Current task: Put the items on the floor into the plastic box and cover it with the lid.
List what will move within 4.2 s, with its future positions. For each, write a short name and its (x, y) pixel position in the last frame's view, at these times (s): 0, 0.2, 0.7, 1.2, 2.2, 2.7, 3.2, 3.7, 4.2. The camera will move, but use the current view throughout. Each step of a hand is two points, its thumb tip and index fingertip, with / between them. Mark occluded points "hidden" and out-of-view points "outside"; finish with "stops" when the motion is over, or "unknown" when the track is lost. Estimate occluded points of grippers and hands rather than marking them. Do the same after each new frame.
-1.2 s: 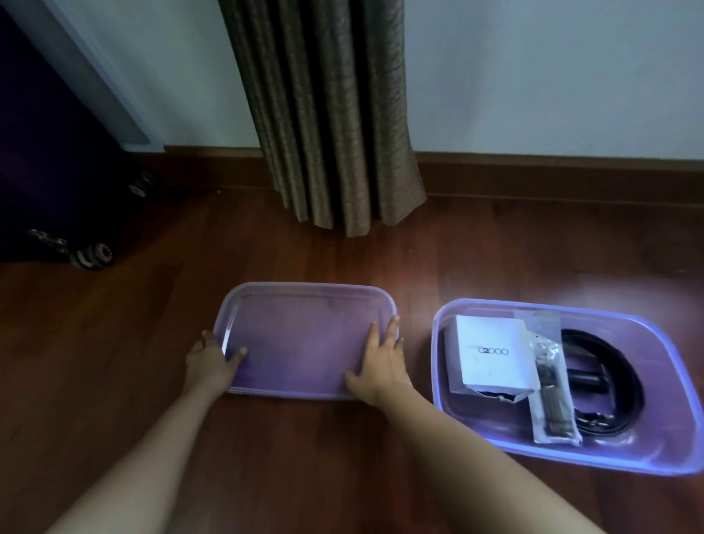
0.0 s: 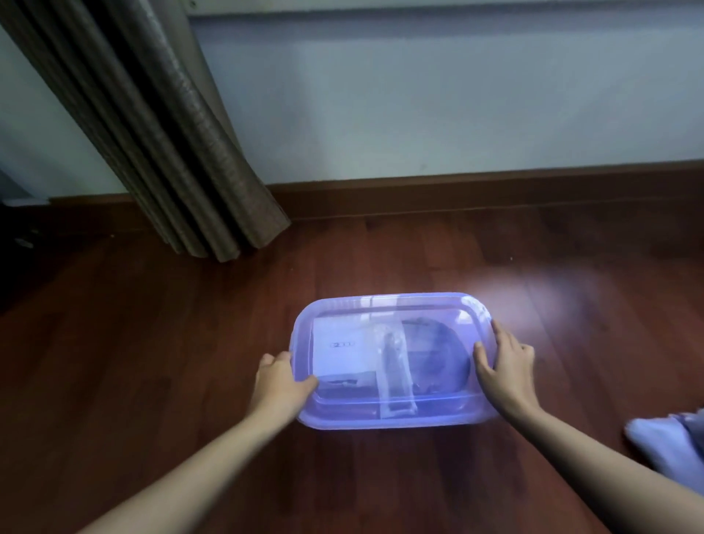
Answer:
translucent purple plastic lid: (393, 348) (391, 356) (393, 360) (392, 360) (78, 321) (15, 278) (58, 287) (59, 285) (59, 239)
purple plastic box with items inside: (393, 368) (393, 368) (393, 368) (393, 364) (62, 325) outside (49, 286) (57, 286) (50, 239)
left hand: (311, 374)/(296, 357) (306, 373)/(291, 356) (308, 300)/(308, 325) (306, 301)/(303, 326) outside unknown
right hand: (476, 345)/(490, 332) (470, 346)/(489, 332) (467, 300)/(463, 316) (473, 300)/(471, 316) (178, 281)/(202, 290) (98, 248)/(138, 265) (117, 261)/(142, 277) (71, 331)/(89, 304) (71, 269)/(85, 251)

